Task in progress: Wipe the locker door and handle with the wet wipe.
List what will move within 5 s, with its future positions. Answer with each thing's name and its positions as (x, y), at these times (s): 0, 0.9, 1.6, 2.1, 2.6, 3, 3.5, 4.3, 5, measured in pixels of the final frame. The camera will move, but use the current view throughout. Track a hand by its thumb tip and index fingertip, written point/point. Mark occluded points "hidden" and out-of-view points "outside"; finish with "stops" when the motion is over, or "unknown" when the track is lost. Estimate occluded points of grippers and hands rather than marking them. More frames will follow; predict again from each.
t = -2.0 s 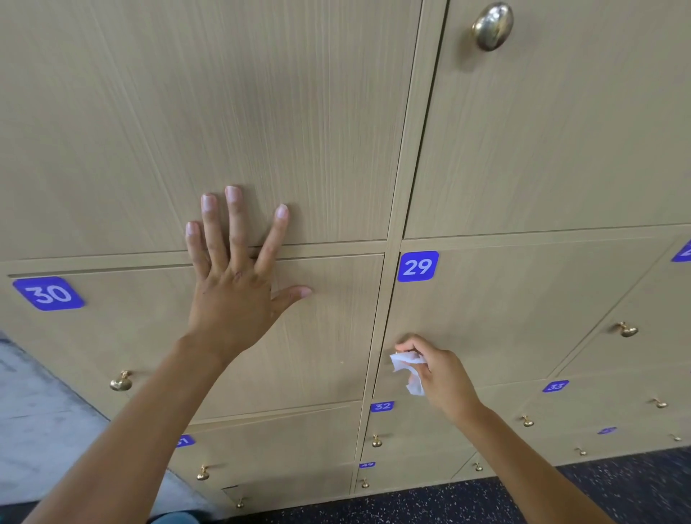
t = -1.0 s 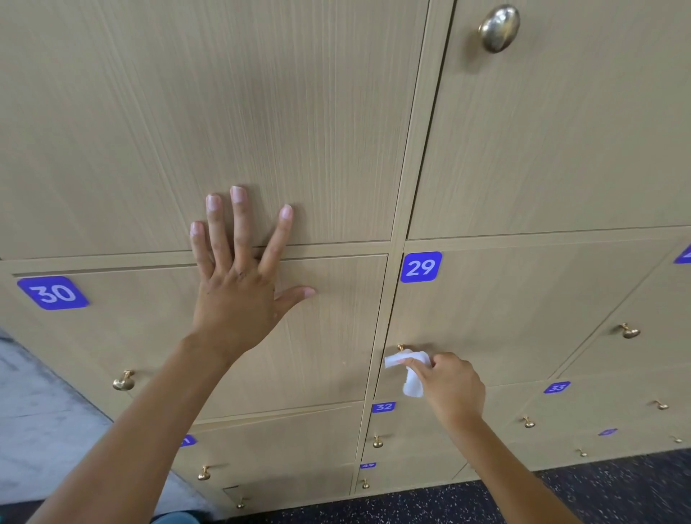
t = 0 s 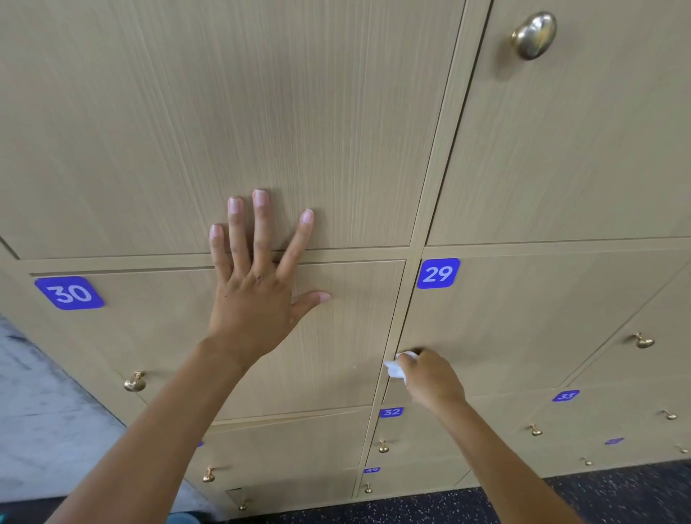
white wet wipe: (398, 366) (409, 375) (439, 362) (495, 248) (542, 75) (519, 74) (522, 69) (524, 47) (496, 20)
left hand: (327, 288)/(301, 208) (325, 288)/(298, 210) (328, 290)/(302, 209) (380, 151)/(387, 29) (432, 30)/outside (440, 25)/outside (439, 25)/outside (443, 23)/outside (443, 27)/outside
right hand: (407, 359)/(400, 370) (411, 365)/(408, 380) (444, 352)/(446, 360) (502, 219)/(507, 249) (545, 58)/(566, 56) (525, 46)/(533, 28) (530, 44)/(529, 26) (525, 6)/(534, 45) outside

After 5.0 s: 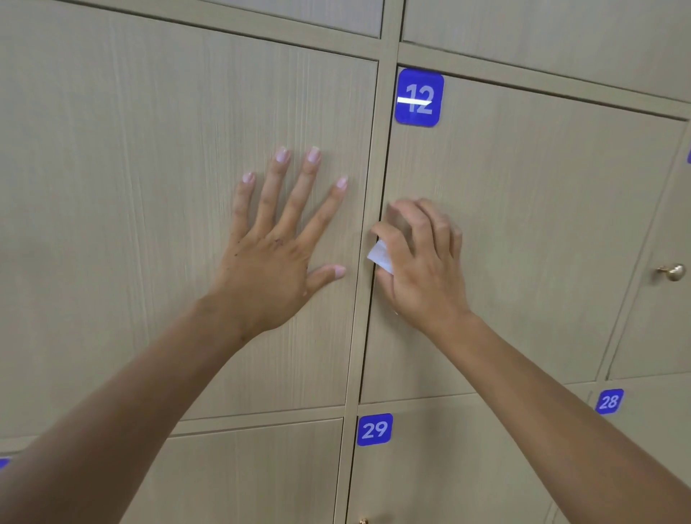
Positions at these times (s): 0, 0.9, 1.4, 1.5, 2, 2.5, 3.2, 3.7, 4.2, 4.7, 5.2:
white wet wipe: (381, 256) (399, 261) (424, 250) (424, 238) (454, 89) outside outside outside outside outside outside
left hand: (346, 263)/(336, 180) (345, 261)/(335, 179) (341, 264)/(335, 180) (337, 257)/(337, 178) (334, 95)/outside (342, 14)/outside (339, 16)/outside (338, 14)/outside (338, 14)/outside (338, 15)/outside (337, 23)/outside
right hand: (387, 240)/(383, 224) (414, 232)/(414, 174) (448, 225)/(449, 240) (446, 213)/(448, 227) (477, 46)/(472, 70) outside outside outside outside outside outside

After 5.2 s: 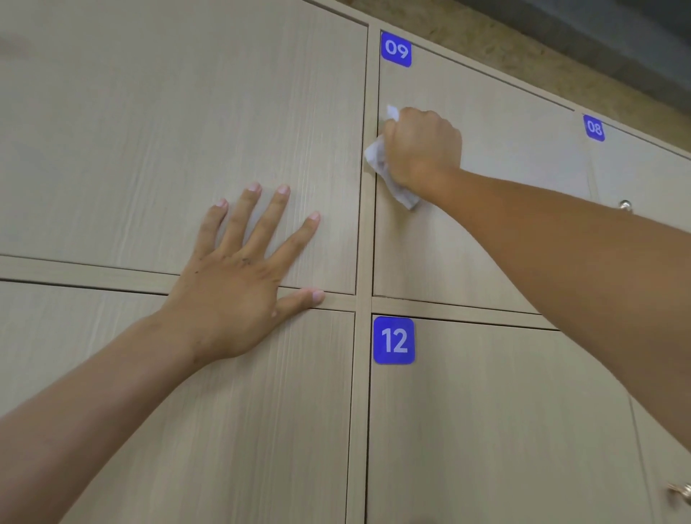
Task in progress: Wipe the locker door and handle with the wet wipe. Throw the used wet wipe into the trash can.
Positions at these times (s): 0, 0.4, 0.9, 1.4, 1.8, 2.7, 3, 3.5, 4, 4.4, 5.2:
white wet wipe: (384, 163) (386, 163) (397, 156) (424, 187) (425, 237) outside outside outside hidden hidden hidden
left hand: (319, 288)/(307, 218) (320, 288)/(307, 217) (320, 288)/(308, 214) (321, 287)/(310, 210) (345, 314)/(335, 237) outside outside unknown
right hand: (400, 125)/(404, 136) (400, 117)/(400, 128) (405, 118)/(395, 135) (440, 143)/(444, 157) (443, 190)/(443, 216) outside outside outside unknown

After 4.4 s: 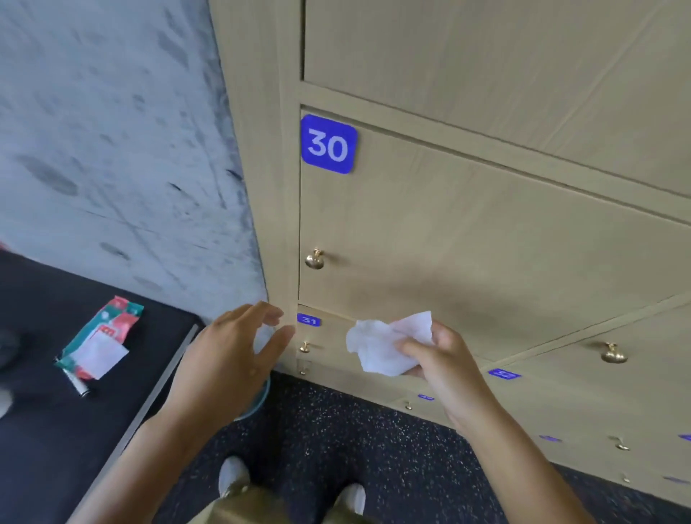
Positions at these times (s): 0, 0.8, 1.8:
white wet wipe: (387, 344) (242, 373) (215, 381)
left hand: (291, 324)/(284, 315) (157, 362)/(156, 361) (166, 376)/(167, 376)
right hand: (397, 340)/(388, 333) (247, 377)/(235, 373) (205, 378)/(216, 384)

